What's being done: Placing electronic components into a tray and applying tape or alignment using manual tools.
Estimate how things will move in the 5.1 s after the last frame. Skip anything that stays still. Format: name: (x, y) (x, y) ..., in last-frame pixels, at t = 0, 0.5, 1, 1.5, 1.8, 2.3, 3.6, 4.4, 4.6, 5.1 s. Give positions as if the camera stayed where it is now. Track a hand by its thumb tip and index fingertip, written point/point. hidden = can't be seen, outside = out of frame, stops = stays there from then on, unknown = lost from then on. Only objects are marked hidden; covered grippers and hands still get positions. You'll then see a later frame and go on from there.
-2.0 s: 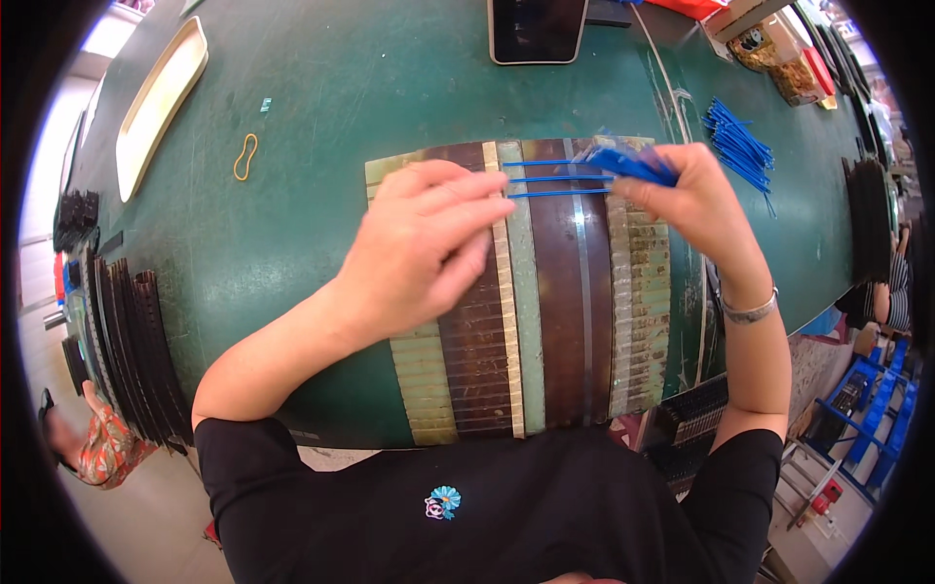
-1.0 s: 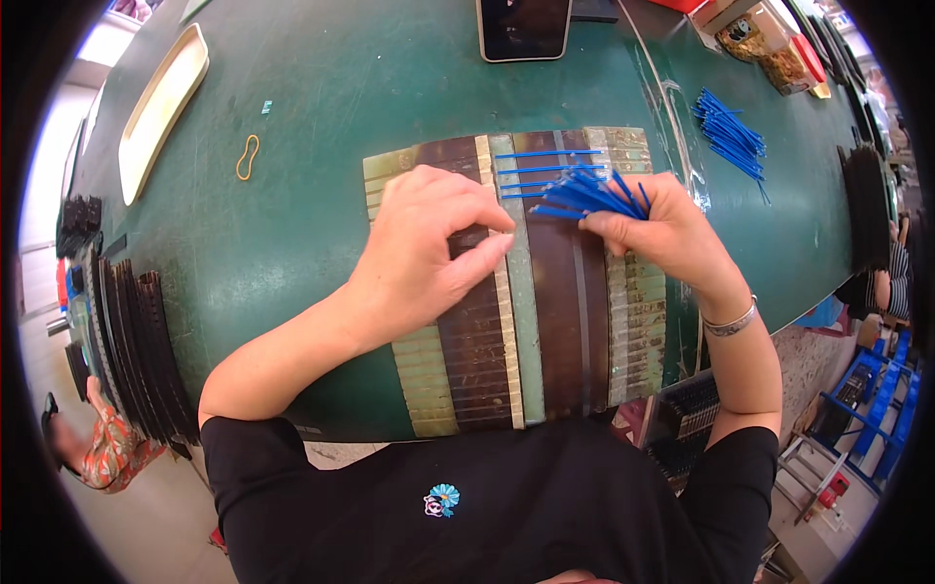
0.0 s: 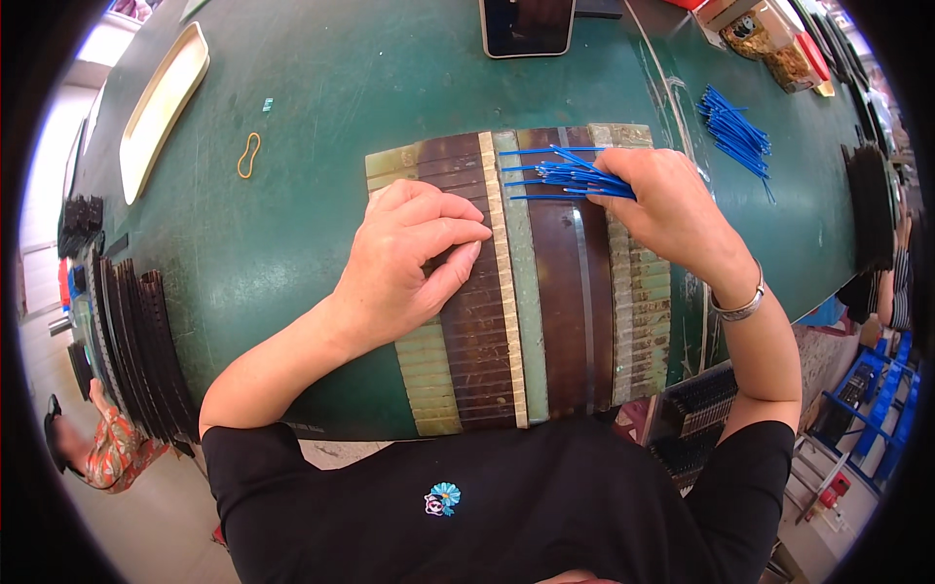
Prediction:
bundle of blue wires: (587, 178) (617, 154) (609, 215) (628, 205) (608, 221) (600, 189) (613, 213) (601, 228) (593, 230) (592, 277)
left hand: (462, 246)/(478, 236) (504, 263)/(524, 225) (506, 251)/(531, 206) (505, 246)/(527, 213) (535, 249)/(534, 235) (473, 250)/(486, 228) (482, 266)/(488, 248) (472, 290)/(498, 262) (488, 308)/(519, 280) (520, 309)/(533, 288)
right hand: (596, 195)/(604, 182) (615, 177)/(622, 170) (600, 237)/(603, 250) (621, 226)/(632, 241) (597, 247)/(605, 256) (595, 208)/(606, 213) (607, 238)/(612, 241) (605, 246)/(614, 244) (591, 244)/(599, 241) (580, 305)/(587, 305)

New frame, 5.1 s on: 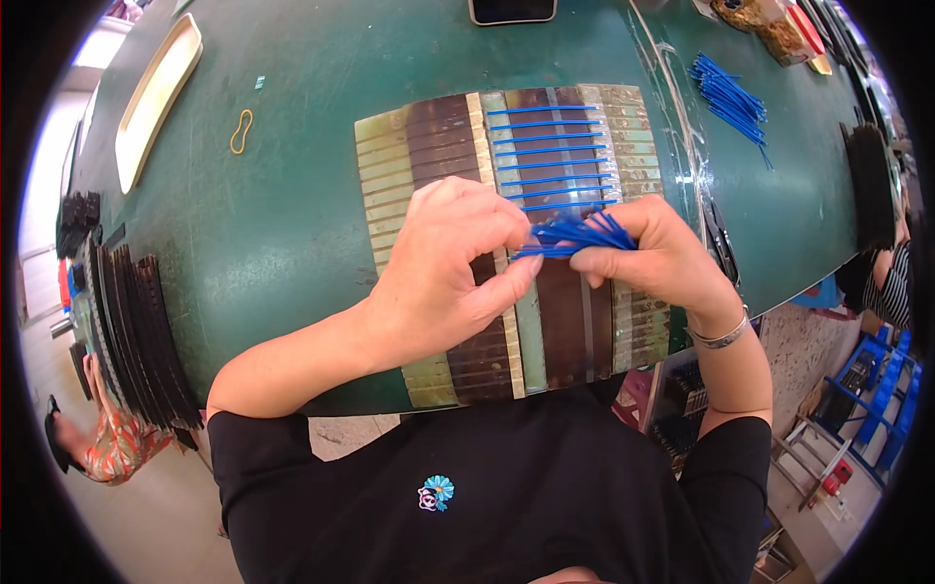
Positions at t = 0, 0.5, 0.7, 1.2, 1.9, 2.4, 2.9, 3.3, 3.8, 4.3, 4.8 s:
bundle of blue wires: (584, 235) (594, 197) (589, 197) (659, 179) (605, 212) (644, 197) (605, 222) (583, 252) (569, 299) (680, 288) (563, 304)
left hand: (512, 269)/(524, 247) (470, 270)/(483, 249) (491, 286)/(516, 267) (490, 281)/(519, 252) (476, 278)/(484, 262) (492, 292)/(510, 268) (491, 307)/(523, 287) (470, 312)/(500, 290) (509, 316)/(521, 297) (490, 324)/(523, 286) (485, 325)/(504, 295)
right hand: (573, 264)/(581, 265) (594, 221)/(608, 223) (589, 218)/(601, 214) (631, 209)/(637, 214) (599, 233)/(620, 239) (620, 222)/(632, 225) (593, 249)/(605, 246) (582, 264)/(595, 258) (565, 314)/(587, 313) (667, 302)/(664, 316) (570, 324)/(580, 312)

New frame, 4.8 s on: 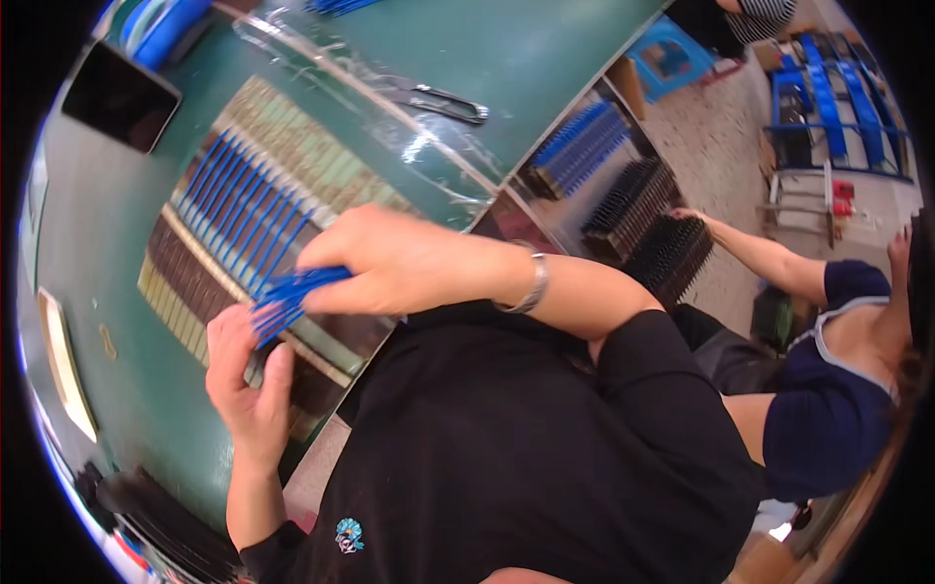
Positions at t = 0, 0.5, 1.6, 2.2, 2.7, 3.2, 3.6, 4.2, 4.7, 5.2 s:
bundle of blue wires: (299, 292) (334, 275) (331, 231) (325, 218) (338, 251) (357, 277) (353, 244) (375, 254) (365, 262) (408, 217)
left hand: (283, 350)/(271, 319) (297, 342)/(288, 338) (296, 340)/(283, 323) (321, 349)/(311, 325) (322, 368)/(309, 338) (325, 352)/(311, 340) (312, 363)/(300, 352) (321, 368)/(310, 348) (340, 380)/(336, 358) (329, 378)/(316, 353)
right hand: (315, 303)/(332, 283) (340, 298)/(355, 285) (337, 261)/(352, 248) (331, 235)/(337, 220) (345, 262)/(351, 248) (361, 302)/(374, 296) (355, 259)/(375, 244) (374, 257)/(387, 249) (366, 271)/(375, 259) (394, 249)/(428, 249)

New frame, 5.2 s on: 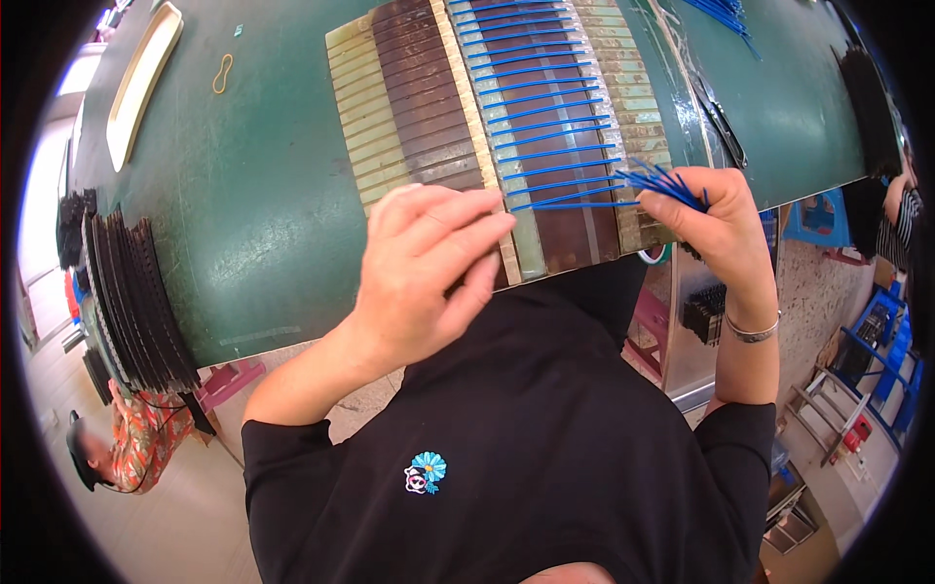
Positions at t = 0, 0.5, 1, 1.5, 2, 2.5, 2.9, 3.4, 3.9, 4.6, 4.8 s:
bundle of blue wires: (668, 187) (657, 182) (623, 218) (603, 210) (592, 237) (702, 60) outside hidden hidden hidden hidden
black thread snips: (720, 124) (720, 124) (720, 124) (720, 124) (720, 124) (720, 124) (720, 124) (714, 119) (691, 248) (667, 329) (651, 408)
roll of green tape: (652, 254) (652, 254) (652, 254) (652, 254) (652, 254) (652, 254) (652, 254) (652, 254) (656, 237) (639, 288) (600, 347)
left hand: (484, 263)/(505, 231) (505, 285)/(529, 254) (500, 273)/(503, 256) (510, 294)/(533, 272) (499, 309)/(522, 280) (483, 267)/(508, 236) (472, 221)/(496, 205) (473, 224)/(494, 211) (525, 268)/(555, 260) (620, 288)/(622, 279) (538, 107)/(533, 103)
right hand: (639, 201)/(660, 222) (632, 199)/(647, 215) (603, 244)/(614, 243) (599, 221)/(612, 215) (594, 246)/(606, 238) (695, 72)/(700, 87) (714, 27)/(718, 10) (700, 124)/(705, 105) (655, 230)/(653, 230) (629, 307)/(620, 295) (610, 387)/(605, 366)

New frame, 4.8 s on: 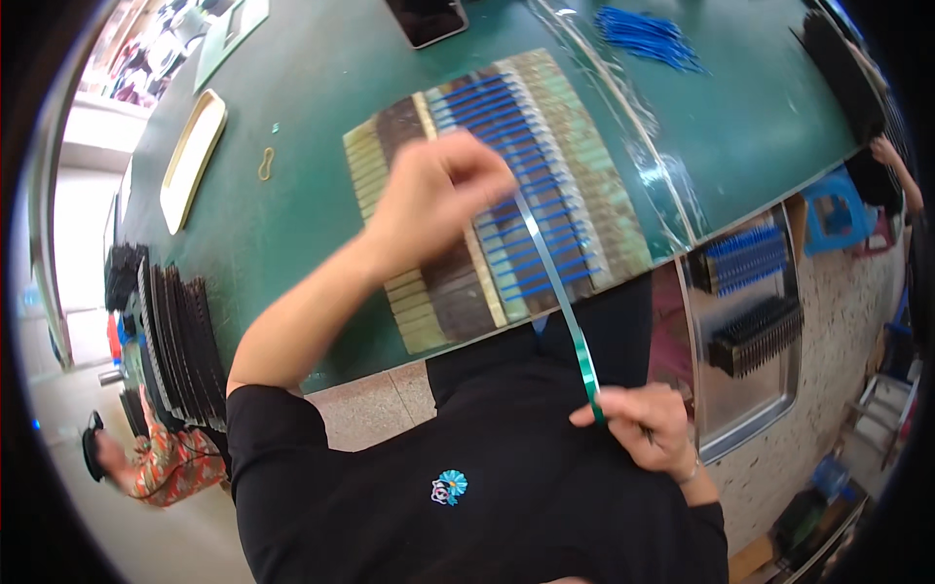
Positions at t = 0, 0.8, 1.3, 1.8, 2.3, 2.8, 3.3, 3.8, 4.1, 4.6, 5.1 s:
black thread snips: (644, 431) (629, 448) (626, 449) (625, 445) (621, 437) (617, 437) (612, 435) (609, 435) (609, 436) (609, 432) (627, 418)
roll of green tape: (589, 378) (569, 375) (565, 372) (561, 369) (560, 363) (554, 363) (554, 364) (553, 362) (553, 361) (553, 359) (568, 386)
left hand: (503, 178)/(499, 175) (426, 95)/(442, 84) (435, 130)/(461, 121) (434, 151)/(469, 143) (447, 177)/(478, 166) (454, 201)/(486, 191) (463, 228)/(494, 220) (473, 262)/(506, 253) (471, 274)/(511, 264) (487, 312)/(521, 296) (525, 378)/(552, 352)
right hand: (607, 418)/(591, 393) (593, 442)/(559, 417) (581, 437)/(560, 420) (579, 432)/(563, 420) (580, 429)/(559, 412) (577, 430)/(552, 410) (575, 428)/(550, 410) (577, 430)/(550, 411) (578, 428)/(549, 412) (576, 427)/(550, 408) (604, 428)/(570, 398)

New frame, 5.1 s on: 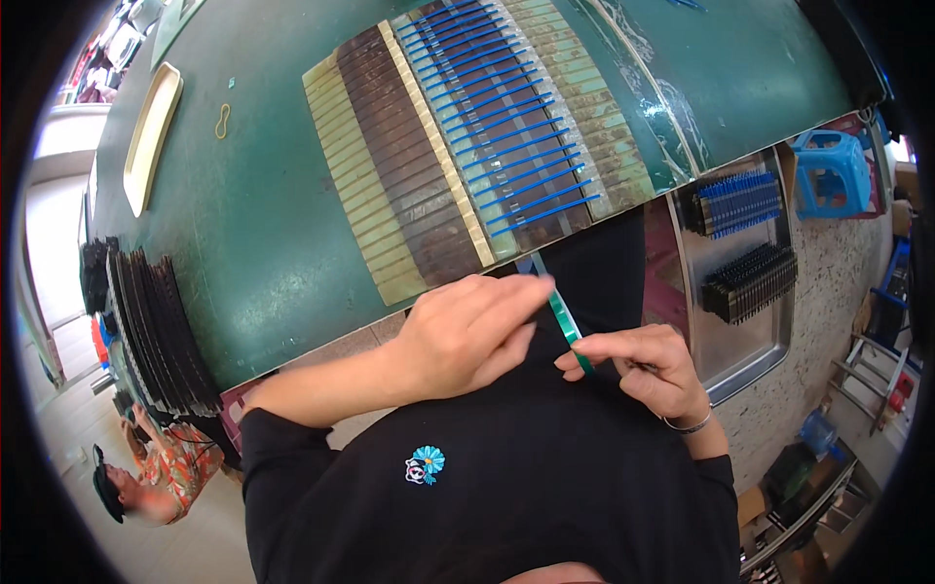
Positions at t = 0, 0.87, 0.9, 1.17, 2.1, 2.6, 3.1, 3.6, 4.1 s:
black thread snips: (637, 366) (548, 234) (543, 235) (650, 245) (608, 286) (678, 382) (671, 374) stops
roll of green tape: (570, 333) (561, 326) (560, 328) (596, 319) (574, 291) (616, 331) (608, 322) (607, 312) (608, 309)
left hand: (518, 325)/(547, 295) (548, 289)/(556, 266) (547, 295)/(555, 272) (568, 289)/(574, 260) (559, 268)/(558, 263) (461, 6)/(452, 5) (435, 11)/outside (437, 38)/(472, 28) (451, 55)/(485, 48)
right hand: (611, 379)/(573, 346) (561, 232)/(593, 242) (560, 235)/(591, 244) (621, 230)/(606, 245) (586, 293)/(570, 281) (633, 374)/(621, 351) (629, 368)/(613, 346) stops

